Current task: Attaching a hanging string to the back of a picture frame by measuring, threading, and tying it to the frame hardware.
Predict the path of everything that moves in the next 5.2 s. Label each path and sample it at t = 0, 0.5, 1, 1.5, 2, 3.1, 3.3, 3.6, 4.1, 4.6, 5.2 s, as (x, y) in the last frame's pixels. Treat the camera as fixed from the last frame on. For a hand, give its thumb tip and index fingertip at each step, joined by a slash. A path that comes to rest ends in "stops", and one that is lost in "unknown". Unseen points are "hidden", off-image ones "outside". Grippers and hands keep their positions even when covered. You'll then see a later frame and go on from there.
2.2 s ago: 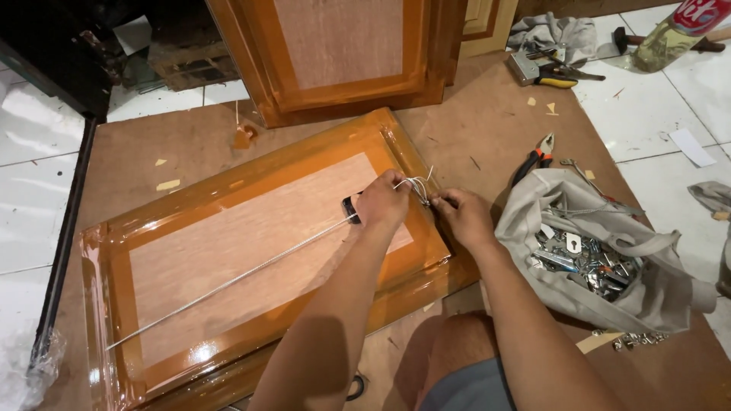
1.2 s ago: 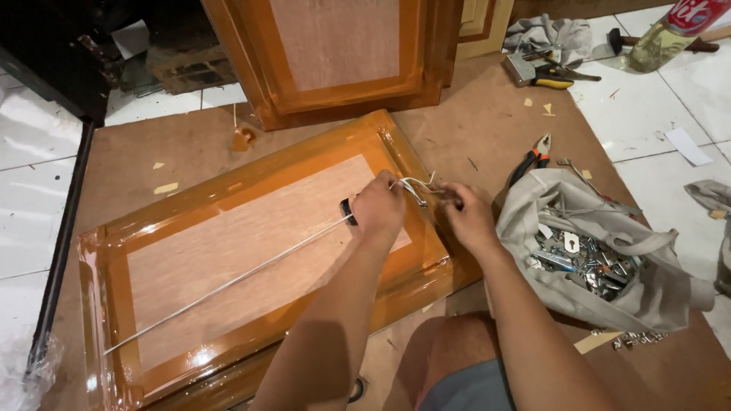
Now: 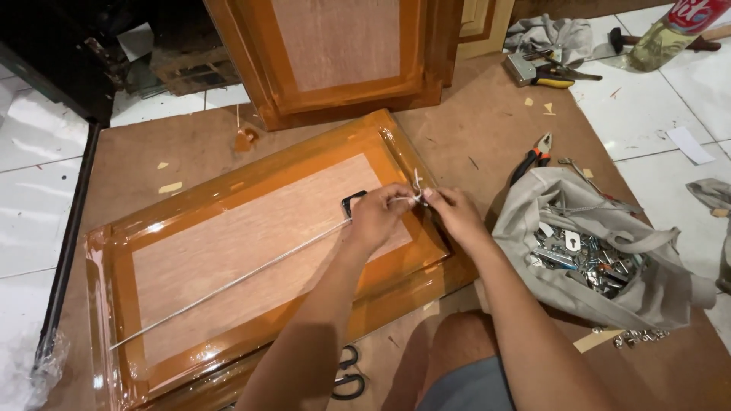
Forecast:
white hanging string: (274, 261) (279, 285) (265, 298) (266, 292) (265, 295) (264, 286) (260, 292) (257, 293) (266, 297) (272, 299) (277, 298)
left hand: (412, 203)/(416, 195) (407, 253)/(411, 245) (381, 272)/(405, 250) (404, 239)/(406, 247) (402, 238)/(407, 243) (409, 232)/(410, 244) (400, 243)/(405, 276) (384, 259)/(387, 243) (372, 266)/(374, 260) (334, 305)/(328, 291) (548, 285)/(547, 255)
right hand: (421, 189)/(425, 190) (432, 266)/(430, 256) (387, 281)/(387, 268) (412, 247)/(419, 225) (408, 256)/(402, 246) (403, 249)/(401, 237) (403, 255)/(404, 253) (394, 260)/(397, 263) (382, 264)/(378, 249) (376, 271)/(360, 247) (661, 242)/(661, 235)

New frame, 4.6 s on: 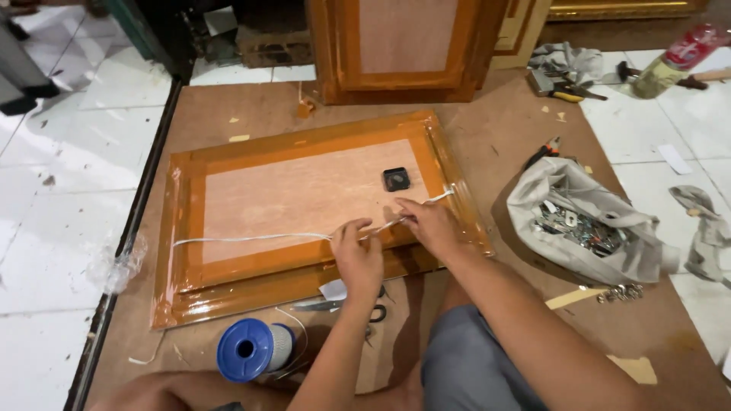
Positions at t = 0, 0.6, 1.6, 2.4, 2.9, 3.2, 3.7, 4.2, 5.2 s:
roll of brown tape: hidden outside (601, 184) (325, 312) (314, 306) (316, 302) (305, 294) (302, 289) (297, 292)
left hand: (375, 238)/(372, 224) (550, 230)/(551, 209) (504, 206)/(495, 194) (346, 319)/(343, 305) (346, 334)/(332, 324) (346, 332)/(342, 317) (338, 319)/(340, 310) (337, 313)/(336, 313) (332, 312)/(323, 328)
right hand: (406, 224)/(396, 201) (641, 219)/(642, 216) (599, 201)/(593, 193) (320, 290)/(324, 267) (315, 325)/(316, 270) (326, 317)/(326, 257) (327, 313)/(314, 286) (335, 296)/(344, 294) (332, 299)/(339, 288)

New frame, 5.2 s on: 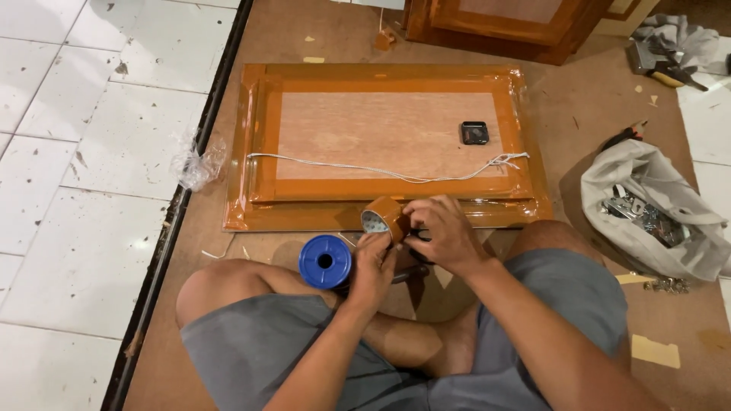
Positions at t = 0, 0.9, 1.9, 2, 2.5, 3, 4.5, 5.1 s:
roll of brown tape: (384, 220) (389, 222) (397, 244) (398, 249) (401, 252) (470, 223) (549, 182) (564, 168)
red utility knife: hidden hidden hidden hidden hidden hidden (640, 157) (719, 117)
left hand: (402, 246)/(394, 258) (400, 250)/(395, 256) (405, 234)/(386, 237) (402, 230)/(380, 231) (407, 233)/(404, 219) (483, 204)/(479, 187) (564, 157)/(559, 138) (582, 147)/(576, 118)
right hand: (402, 234)/(415, 225) (414, 221)/(411, 196) (407, 220)/(408, 219) (406, 219)/(406, 217) (407, 212)/(406, 212) (578, 133)/(581, 131) (642, 161)/(645, 157) outside

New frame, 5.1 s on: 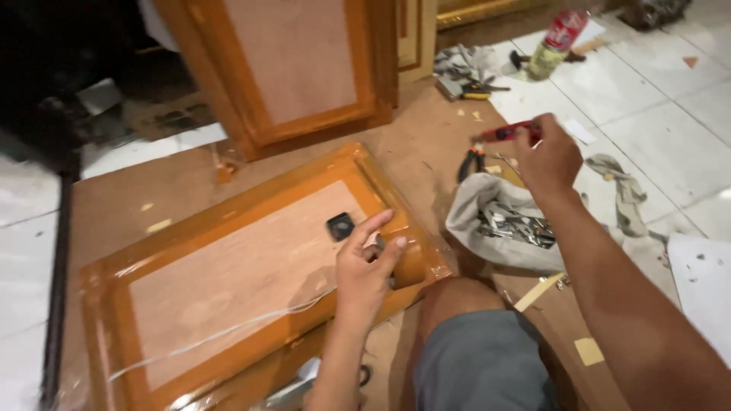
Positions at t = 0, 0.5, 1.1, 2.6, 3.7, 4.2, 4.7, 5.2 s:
roll of brown tape: (400, 263) (247, 364) (242, 384) (256, 373) (308, 383) (300, 356) stops
red utility knife: (511, 132) (331, 267) (266, 337) (281, 327) (350, 349) (367, 350) stops
small piece of brown tape: hidden hidden hidden hidden (261, 353) (232, 353) (258, 340) (254, 370)
left hand: (402, 239)/(387, 211) (210, 362)/(187, 328) (213, 405)/(187, 363) (235, 391)/(214, 350) (301, 398)/(268, 342) (274, 380)/(233, 341) (216, 387)/(178, 356) (233, 385)/(238, 370)
right hand: (520, 131)/(532, 129) (350, 310)/(325, 291) (280, 359)/(258, 340) (293, 349)/(278, 330) (349, 364)/(347, 361) (297, 317)/(289, 336) (259, 329)/(263, 324) (262, 344)/(266, 343)

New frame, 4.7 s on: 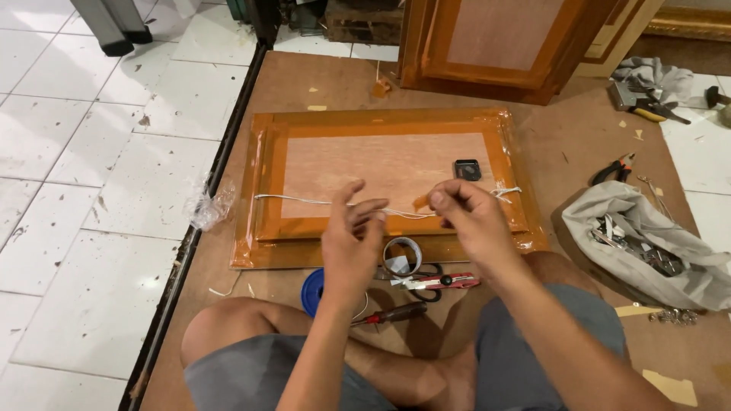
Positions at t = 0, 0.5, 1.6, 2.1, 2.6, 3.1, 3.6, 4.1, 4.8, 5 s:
white hanging string: (394, 212) (394, 212) (394, 212) (403, 202) (401, 199) (396, 201) stops
small piece of brown tape: (421, 202) (427, 214) (499, 156) (533, 173) (483, 179) (472, 189) stops
left hand: (382, 218)/(365, 184) (419, 211)/(419, 207) (436, 192)/(434, 192) (496, 204)/(500, 196) (465, 190)/(462, 190) (460, 191)/(458, 193) (462, 189)/(460, 191) stops
right hand: (430, 193)/(428, 194) (439, 199)/(434, 204) (512, 152)/(510, 156) (547, 171)/(544, 176) (485, 179)/(485, 175) (474, 197)/(481, 189) (476, 199)/(486, 190) (475, 195)/(481, 184) (474, 192)/(475, 152) (472, 193)/(469, 162)

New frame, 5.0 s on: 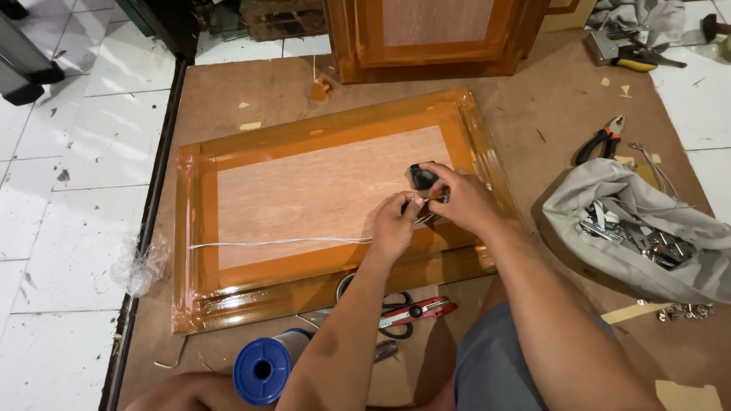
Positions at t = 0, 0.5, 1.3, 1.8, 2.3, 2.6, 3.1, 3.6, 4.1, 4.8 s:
white hanging string: (331, 239) (331, 239) (332, 235) (332, 236) (332, 236) (331, 236) (332, 236) (331, 234) (334, 240) (338, 265)
roll of brown tape: (351, 288) (351, 288) (351, 288) (351, 288) (351, 288) (351, 288) (351, 288) (351, 288) (351, 288) (383, 354)
red utility knife: (419, 311) (419, 311) (419, 311) (419, 311) (419, 311) (419, 311) (419, 311) (419, 311) (419, 311) (434, 361)
small piece of brown tape: (431, 198) (433, 191) (431, 196) (429, 193) (426, 198) (426, 198) (423, 196) (423, 196) (431, 221) (426, 234)
left hand: (422, 199)/(422, 202) (419, 200)/(420, 201) (437, 218)/(430, 206) (424, 202)/(427, 203) (417, 198)/(423, 202) (415, 196)/(424, 200) (417, 196)/(424, 200) (418, 197)/(425, 198) (385, 233)/(379, 233) (343, 291)/(347, 272)
right hand: (429, 207)/(421, 170) (433, 198)/(431, 157) (434, 202)/(430, 164) (432, 198)/(429, 168) (432, 211)/(430, 196) (434, 212)/(430, 198) (425, 189)/(425, 184) (436, 199)/(429, 200) (440, 219)/(446, 213) (401, 346)/(409, 342)

